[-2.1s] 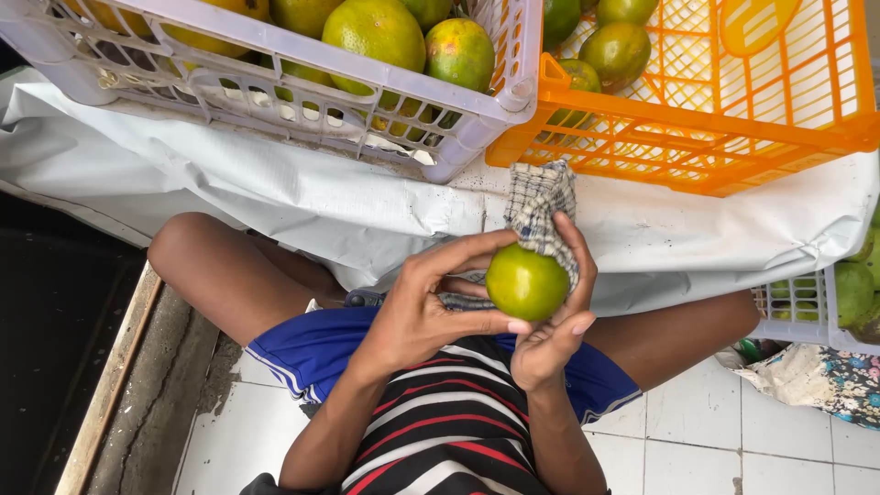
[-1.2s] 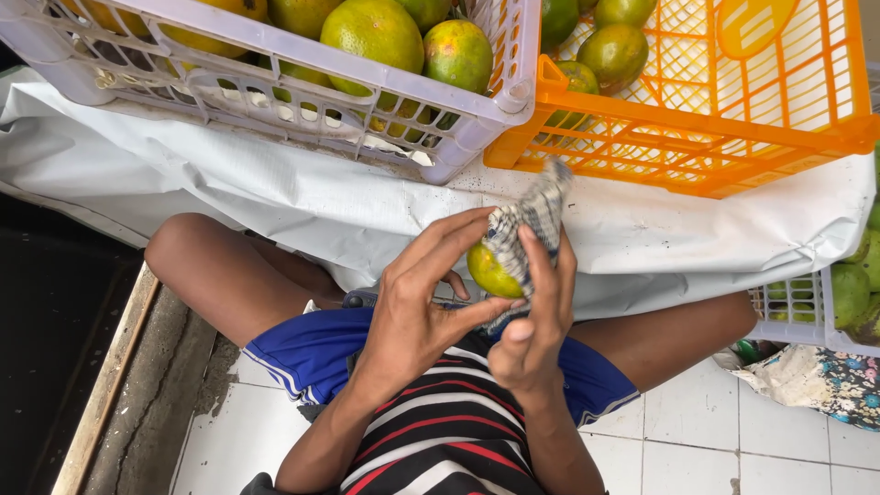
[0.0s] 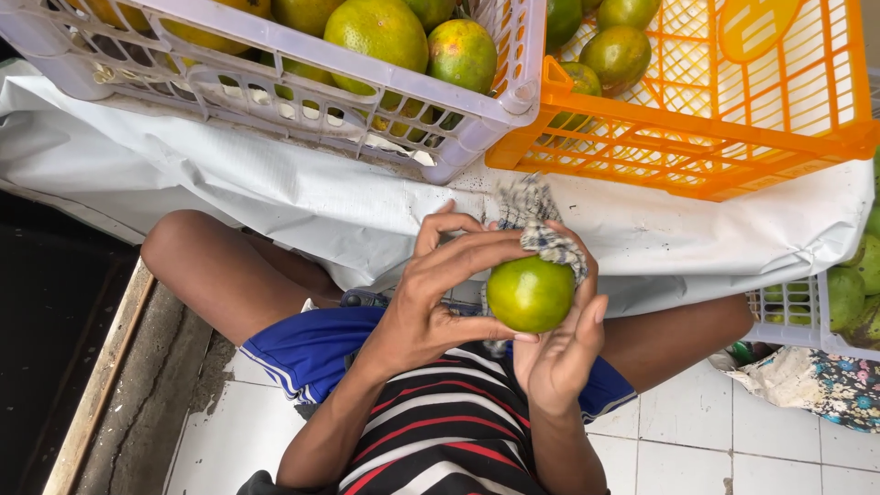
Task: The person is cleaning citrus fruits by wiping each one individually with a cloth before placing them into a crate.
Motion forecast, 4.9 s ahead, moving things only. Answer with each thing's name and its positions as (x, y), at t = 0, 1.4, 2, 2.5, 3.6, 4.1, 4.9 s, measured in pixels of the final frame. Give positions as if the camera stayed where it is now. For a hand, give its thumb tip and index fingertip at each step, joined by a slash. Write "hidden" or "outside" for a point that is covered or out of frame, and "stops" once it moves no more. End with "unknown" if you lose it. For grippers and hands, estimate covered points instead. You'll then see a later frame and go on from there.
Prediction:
green citrus fruit: (529, 293) (530, 251) (509, 258) (515, 266) (549, 265) (704, 128) outside
checkered cloth: (540, 231) (553, 292) (553, 263) (562, 276) (594, 257) (562, 263) (646, 91)
left hand: (522, 334)/(523, 252) (538, 290)/(521, 217) (513, 304)/(501, 223) (527, 325)/(506, 219) (553, 319)/(530, 214) (625, 229)/(623, 65) (552, 40)/outside
right hand: (605, 300)/(558, 233) (574, 350)/(564, 269) (507, 365)/(530, 277) (531, 377)/(566, 287) (558, 325)/(577, 292) (630, 265)/(625, 220) outside

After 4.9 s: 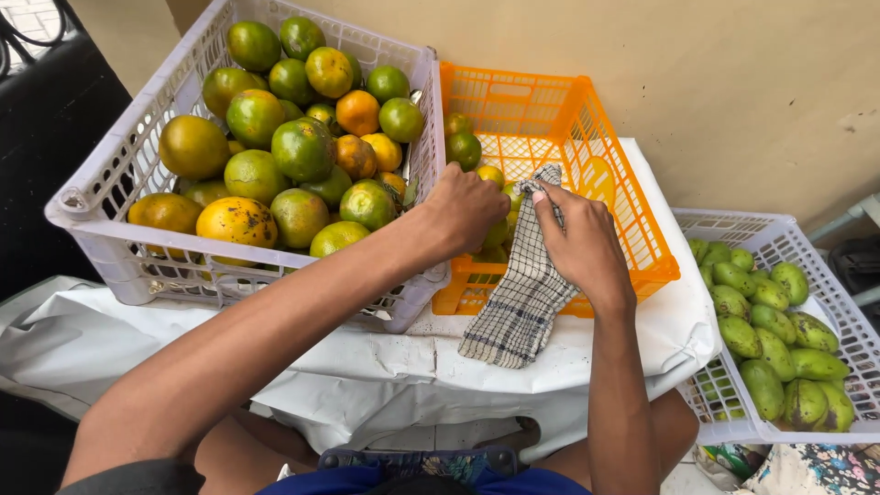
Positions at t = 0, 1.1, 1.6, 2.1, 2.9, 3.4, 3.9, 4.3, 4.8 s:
green citrus fruit: (491, 231) (463, 225) stops
yellow-green citrus fruit: (401, 120) (401, 120) (401, 120) (407, 126) (443, 68) (477, 298) (448, 423) (437, 426) (447, 435)
checkered cloth: (523, 282) (522, 287) (519, 282) (514, 281) (519, 271) (583, 312) (531, 399) (475, 401) (469, 389)
left hand: (471, 243)/(479, 216) (285, 86)/(319, 57) (379, 132)/(411, 25) (423, 151)/(412, 99) (456, 91)/(433, 61) (421, 320)/(482, 286) (454, 475)/(446, 383) (448, 473)/(432, 382) (462, 473)/(440, 386)
right hand: (544, 195)/(533, 183) (535, 205)/(533, 185) (534, 203)/(535, 173) (518, 208)/(525, 180) (547, 213)/(539, 167) (609, 328)/(620, 287) (567, 427)/(575, 431) outside/(486, 422) (482, 493)/(469, 407)

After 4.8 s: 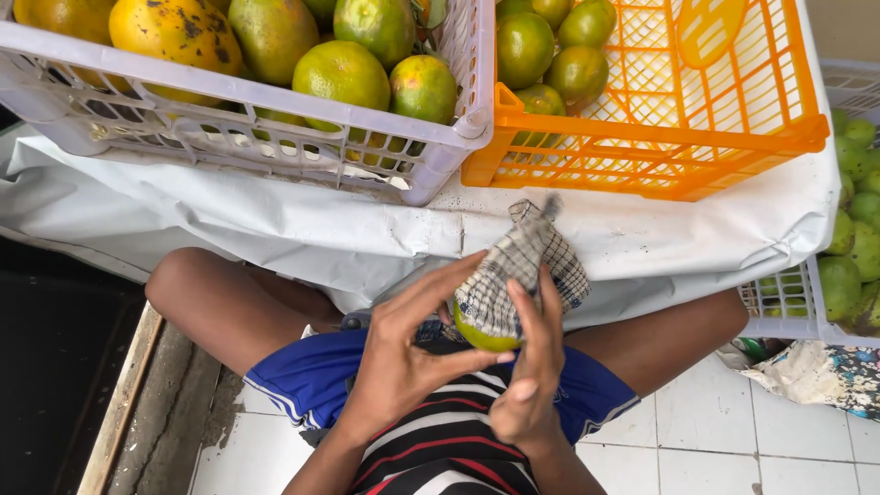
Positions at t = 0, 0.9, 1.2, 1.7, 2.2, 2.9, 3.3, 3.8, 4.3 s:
yellow-green citrus fruit: (490, 316) (472, 273) (492, 292) (485, 296) (482, 308) (450, 272) (474, 303) (482, 316) (481, 317)
checkered cloth: (523, 268) (524, 274) (531, 258) (518, 255) (515, 255) (505, 273) (499, 264) (486, 273) (493, 262)
left hand: (507, 360)/(485, 263) (482, 329)/(455, 241) (504, 342)/(474, 243) (502, 335)/(470, 253) (502, 341)/(469, 269) (478, 330)/(432, 244) (493, 335)/(449, 257) (505, 346)/(450, 286) (489, 356)/(451, 273)
right hand: (533, 387)/(518, 288) (484, 388)/(506, 303) (538, 359)/(537, 268) (546, 341)/(521, 258) (517, 349)/(499, 266) (464, 387)/(470, 301) (486, 373)/(515, 273) (520, 366)/(491, 266) (518, 355)/(497, 274)

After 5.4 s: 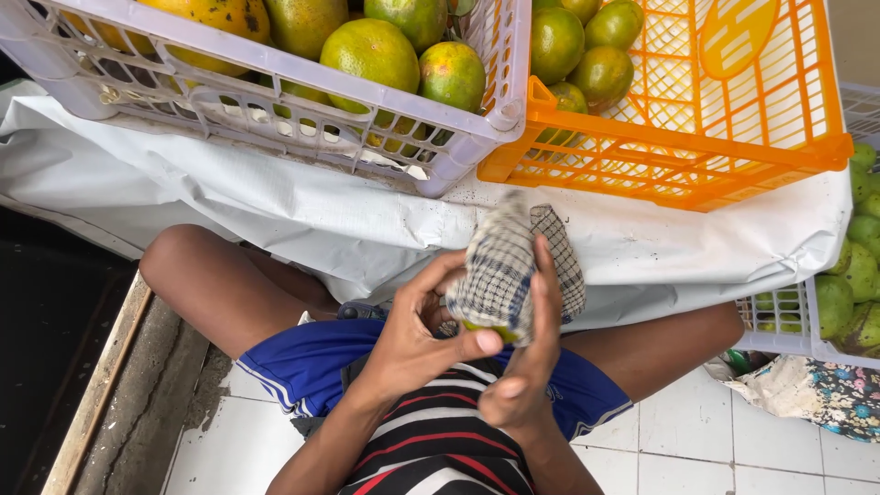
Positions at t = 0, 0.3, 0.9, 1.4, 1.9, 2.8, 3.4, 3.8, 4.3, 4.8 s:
yellow-green citrus fruit: (490, 313) (489, 312) (487, 309) (477, 315) (482, 310) (488, 262) (481, 253) (498, 292) (506, 297) (515, 292)
checkered cloth: (509, 268) (510, 270) (509, 261) (498, 271) (513, 277) (522, 274) (498, 274) (517, 254) (512, 253) (525, 251)
left hand: (499, 339)/(488, 259) (493, 342)/(482, 265) (499, 346)/(481, 277) (492, 358)/(489, 281) (507, 345)/(461, 297) (480, 314)/(469, 242) (468, 301)/(453, 240) (483, 324)/(470, 268) (499, 340)/(455, 293) (508, 335)/(477, 284)
right hand: (518, 383)/(540, 278) (499, 370)/(515, 292) (523, 358)/(487, 269) (532, 400)/(485, 296) (504, 363)/(515, 289) (473, 364)/(509, 311) (452, 385)/(462, 299) (535, 363)/(548, 274) (562, 345)/(557, 248) (599, 313)/(558, 236)

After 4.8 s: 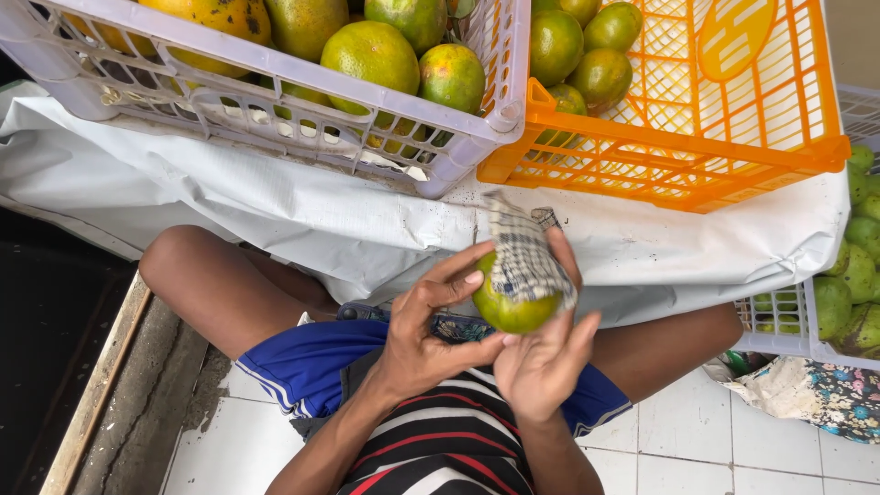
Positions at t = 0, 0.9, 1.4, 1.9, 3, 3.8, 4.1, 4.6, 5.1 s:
yellow-green citrus fruit: (516, 293) (490, 275) (486, 279) hidden (499, 299) (489, 269) (501, 309) (501, 330) (494, 320)
checkered cloth: (525, 252) (515, 285) (518, 279) (506, 279) (505, 283) (479, 285) (492, 259) (510, 271) (521, 283)
left hand: (509, 336)/(478, 285) (478, 334)/(474, 251) (477, 325)/(452, 284) (485, 326)/(471, 240) (495, 342)/(483, 269) (472, 320)/(462, 282) (490, 361)/(474, 276) (497, 379)/(485, 277) (508, 363)/(485, 271)
right hand: (599, 314)/(558, 237) (485, 381)/(514, 314) (480, 386)/(525, 305) (486, 392)/(497, 297) (554, 315)/(516, 263) (464, 387)/(461, 302) (578, 322)/(513, 255) (586, 381)/(525, 274) (527, 405)/(529, 296)

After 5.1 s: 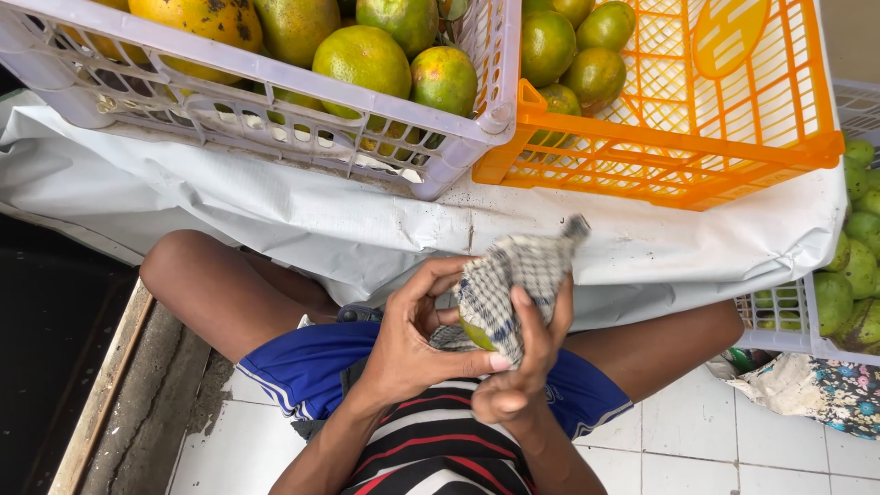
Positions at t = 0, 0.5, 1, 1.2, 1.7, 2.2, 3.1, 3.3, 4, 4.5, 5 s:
yellow-green citrus fruit: (491, 319) (491, 282) (489, 286) (512, 332) (503, 315) (507, 323) (488, 266) (515, 290) (514, 316) (507, 311) (505, 309)
checkered cloth: (517, 282) (501, 304) (514, 293) (530, 289) (467, 355) (470, 329) (503, 331) (546, 291) (517, 259) stops
left hand: (505, 362)/(481, 271) (498, 345)/(485, 252) (501, 347)/(466, 251) (504, 371)/(490, 293) (489, 357)/(480, 282) (491, 368)/(495, 289) (494, 312)/(463, 246) (518, 330)/(502, 270) (508, 354)/(488, 297) (502, 350)/(488, 279) (497, 350)/(476, 286)
right hand: (524, 403)/(526, 295) (487, 406)/(501, 325) (496, 379)/(535, 306) (532, 376)/(528, 314) (576, 309)/(507, 273) (556, 266)/(498, 275) (578, 322)/(513, 273) (561, 347)/(558, 280) (558, 356)/(507, 267) (537, 348)/(513, 262) (541, 349)/(505, 265)

